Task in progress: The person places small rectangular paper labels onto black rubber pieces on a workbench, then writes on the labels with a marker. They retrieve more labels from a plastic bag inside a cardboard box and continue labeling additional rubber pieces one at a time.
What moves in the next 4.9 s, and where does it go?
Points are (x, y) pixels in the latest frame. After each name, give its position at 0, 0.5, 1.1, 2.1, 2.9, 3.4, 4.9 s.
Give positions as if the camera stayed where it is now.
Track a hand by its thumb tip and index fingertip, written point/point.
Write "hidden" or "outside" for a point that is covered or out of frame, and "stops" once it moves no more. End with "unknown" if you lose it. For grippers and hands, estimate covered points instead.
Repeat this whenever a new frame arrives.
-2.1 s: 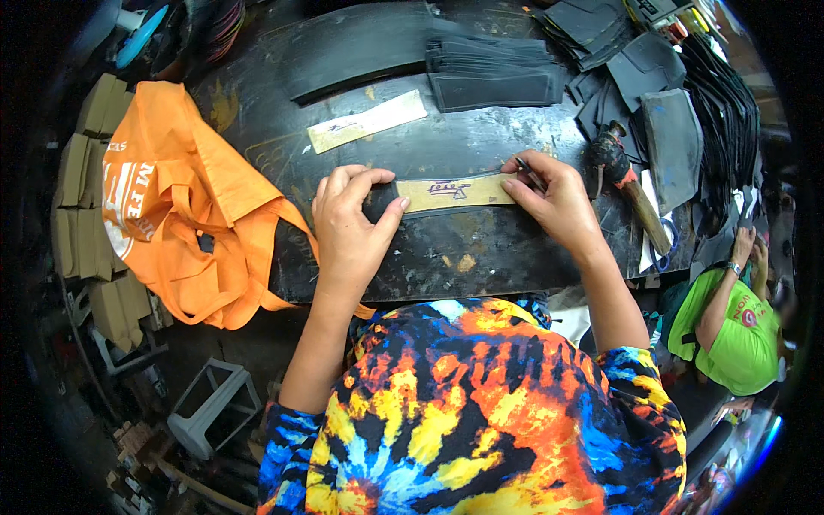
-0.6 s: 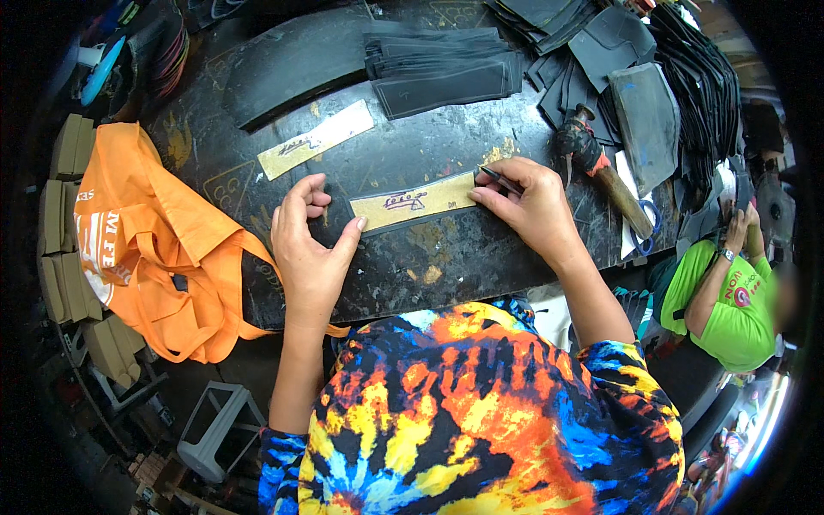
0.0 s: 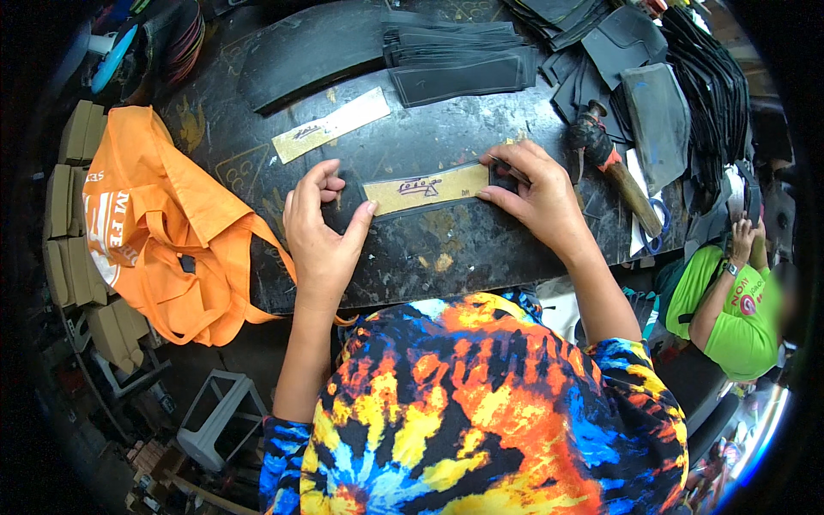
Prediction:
tan cardboard template with purple writing: (426, 189) (512, 108) (442, 177) (440, 188) (432, 195) (436, 194) (427, 187)
clear pen with black cap: (505, 173) (591, 129) (526, 143) (521, 154) (518, 165) (508, 161) (510, 184)
black rectangular rubber piece: (427, 206) (426, 191) (422, 203) (425, 198) (432, 212) (436, 211) (417, 173)
left hand: (366, 207)/(335, 165) (351, 201)/(332, 168) (353, 203)/(341, 171) (369, 206)/(344, 170) (371, 207)/(344, 170) (382, 213)/(392, 185) (454, 250)/(455, 194)
right hand: (488, 191)/(492, 159) (568, 135)/(572, 127) (503, 154)/(499, 153) (495, 175)/(496, 161) (490, 185)/(493, 170) (489, 180)/(494, 169) (492, 193)/(496, 170)

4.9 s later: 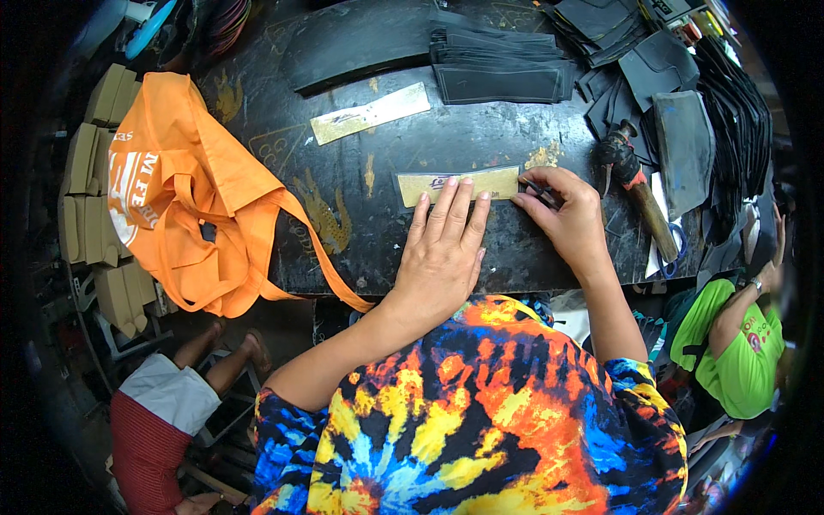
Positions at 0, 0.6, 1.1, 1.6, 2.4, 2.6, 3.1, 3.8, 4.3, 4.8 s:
tan cardboard template with purple writing: (458, 185) (457, 186) (456, 183) (458, 179) (424, 183) (419, 183) (417, 182) (441, 183) (459, 183) (456, 181)
clear pen with black cap: (538, 192) (537, 191) (559, 161) (562, 144) (464, 155) (444, 162) (435, 154) (486, 146) (535, 150) (563, 157)
left hand: (479, 250)/(486, 195) (474, 250)/(485, 195) (475, 244)/(494, 193) (485, 246)/(496, 191) (500, 254)/(493, 203) (503, 257)/(496, 203) (505, 257)/(498, 203) (505, 251)/(496, 197) (501, 251)/(495, 194) (495, 242)/(498, 188)
right hand: (520, 199)/(527, 177) (518, 195)/(525, 174) (553, 172)/(545, 151) (568, 150)/(548, 94) (433, 180)/(430, 168) (423, 195)/(424, 182) (417, 180)/(417, 164) (461, 166)/(466, 153) (503, 167)/(503, 154) (541, 164)/(542, 155)

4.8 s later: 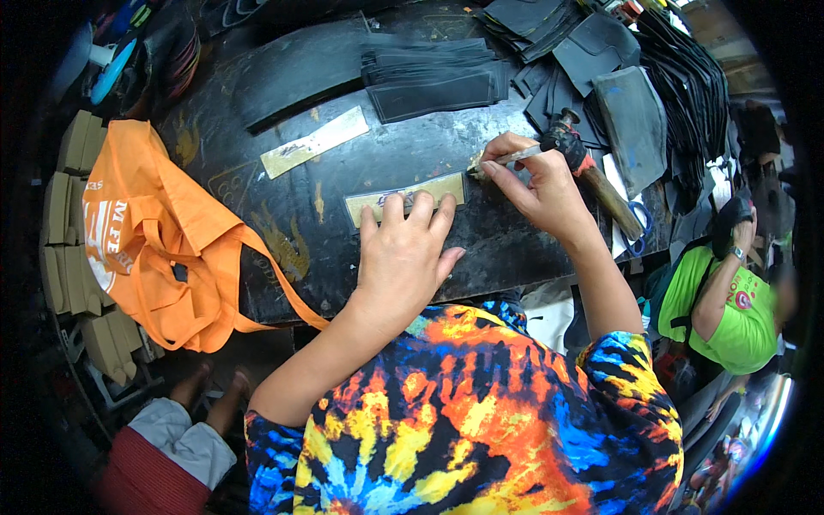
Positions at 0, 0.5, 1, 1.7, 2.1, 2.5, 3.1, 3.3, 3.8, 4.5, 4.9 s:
tan cardboard template with purple writing: (406, 198) (422, 191) (437, 189) (376, 212) (444, 179) (423, 193) (394, 201) (392, 203) (385, 202) (401, 191) (426, 176)
clear pen with black cap: (507, 158) (491, 173) (511, 179) (440, 187) (407, 198) (483, 174) (465, 164) (458, 179) (442, 157) (425, 164) (457, 136)
black rectangular rubber piece: (403, 185) (403, 185) (403, 185) (403, 185) (403, 185) (403, 185) (403, 185) (403, 185) (403, 185) (396, 213) (418, 159)
left hand: (453, 252)/(447, 200) (442, 239)/(443, 195) (423, 211)/(439, 193) (424, 146)/(410, 197) (420, 142)/(418, 181) (403, 180)/(421, 175) (436, 264)/(427, 210) (437, 270)/(425, 213) (435, 269)/(419, 209) (382, 126)/(382, 101) (386, 96)/(391, 73)
right hand: (485, 169)/(487, 160) (470, 183)/(478, 175) (481, 197)/(487, 188) (412, 209)/(412, 198) (379, 222)/(381, 209) (461, 185)/(466, 180) (437, 182)/(439, 178) (428, 198)/(434, 189) (408, 192)/(416, 184) (444, 204)/(445, 166) (471, 172)/(467, 147)

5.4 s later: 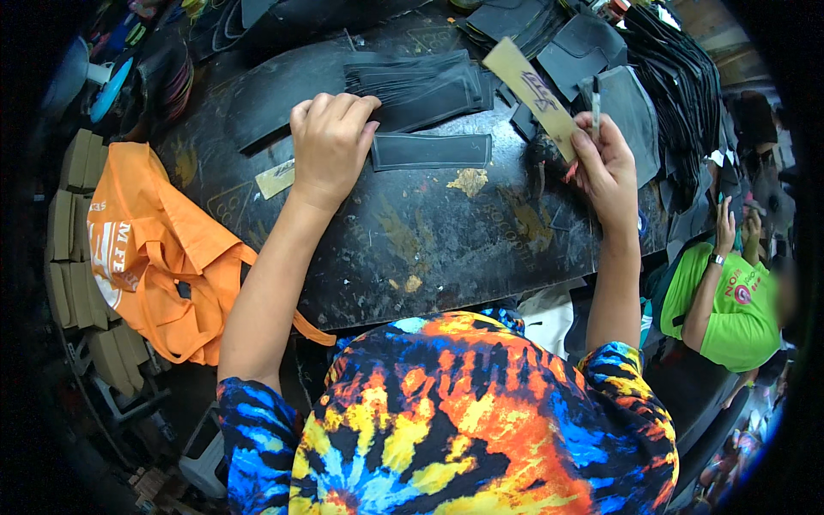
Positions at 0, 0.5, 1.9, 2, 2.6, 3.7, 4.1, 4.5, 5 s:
tan cardboard template with purple writing: (533, 95) (538, 107) (402, 226) stops
clear pen with black cap: (596, 113) (587, 126) (485, 163) (486, 167) (454, 188) (452, 189) (451, 190) (450, 190) (485, 137)
black rectangular rubber piece: (418, 107) (416, 100) (401, 243) (401, 244) (400, 245) (403, 244) (402, 245) (391, 208) (391, 208)
left hand: (373, 126)/(375, 106) (367, 99)/(366, 95) (352, 238)/(332, 207) (349, 239)/(329, 209) (345, 242)/(323, 210) (365, 248)/(380, 233) (363, 253)/(379, 235) (420, 282)/(426, 236) (449, 294)/(431, 231)
right hand: (570, 134)/(565, 123) (575, 150)/(568, 137) (475, 201)/(485, 179) (471, 204)/(485, 180) (456, 224)/(464, 194) (455, 223)/(464, 195) (455, 224)/(464, 199) (454, 223)/(461, 197) (457, 165)/(449, 172)

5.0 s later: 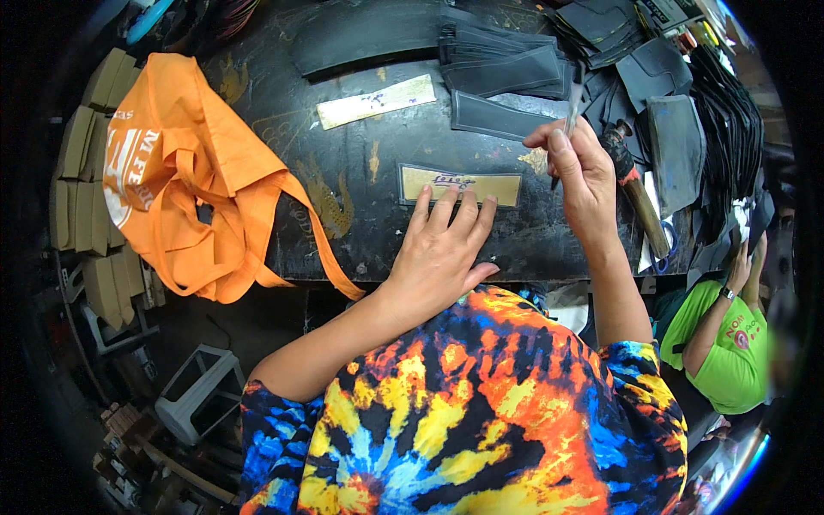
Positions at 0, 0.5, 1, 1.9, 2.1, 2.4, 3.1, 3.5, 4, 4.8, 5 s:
tan cardboard template with purple writing: (460, 187) (426, 180) (424, 180) (421, 182) (460, 185) (454, 185) (460, 180) (459, 180) (488, 184) (428, 187) (409, 186)
clear pen with black cap: (569, 122) (460, 164) (445, 144) (454, 149) (533, 159) (522, 161) (557, 168) (547, 164) (562, 184) (493, 183) (456, 187)
left hand: (492, 269)/(490, 201) (496, 265)/(492, 207) (498, 269)/(495, 214) (497, 267)/(488, 209) (498, 263)/(493, 202) (495, 258)/(495, 199) (489, 249)/(496, 197) (487, 247)/(496, 195) (461, 197)/(478, 186) (478, 131)/(476, 140) (484, 126)/(471, 151)
right hand: (539, 142)/(526, 146) (425, 186)/(431, 176) (414, 165)/(422, 153) (432, 166)/(439, 157) (495, 170)/(500, 160) (495, 174)/(499, 164) (528, 176)/(540, 169) (522, 176)/(536, 169) (527, 197)/(534, 191) (458, 201)/(466, 189) (424, 204)/(433, 191)

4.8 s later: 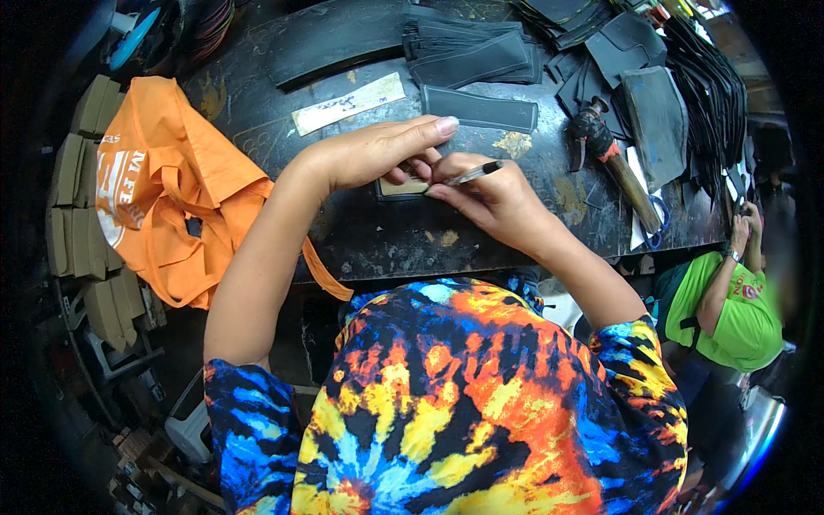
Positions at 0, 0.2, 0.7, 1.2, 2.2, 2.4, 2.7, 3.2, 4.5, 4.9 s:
tan cardboard template with purple writing: (404, 185) (385, 186) (386, 185) (465, 177) (411, 175) (409, 176) (403, 170) (385, 171) (383, 152) (412, 153)
clear pen with black cap: (469, 175) (431, 183) (432, 177) (530, 165) (474, 150) (476, 148) (471, 134) (440, 152) (441, 118) (437, 132)
black rectangular rubber piece: (404, 197) (404, 197) (404, 197) (404, 197) (404, 197) (404, 197) (404, 197) (404, 197) (404, 197) (408, 146)
left hand: (446, 123)/(450, 136) (449, 116)/(446, 147) (449, 118)/(449, 140) (429, 198)/(452, 172) (460, 242)/(454, 186) (461, 244)/(454, 188) (457, 237)/(449, 181) (444, 240)/(436, 184) (438, 213)/(427, 164) (419, 203)/(408, 152)
right hand: (435, 197)/(441, 184) (401, 203)/(407, 188) (398, 196)/(399, 180) (504, 173)/(510, 170) (447, 166)/(452, 157) (446, 167)/(452, 158) (438, 155)/(443, 145) (419, 171)/(425, 162) (424, 129)/(424, 132) (449, 167)/(455, 130)

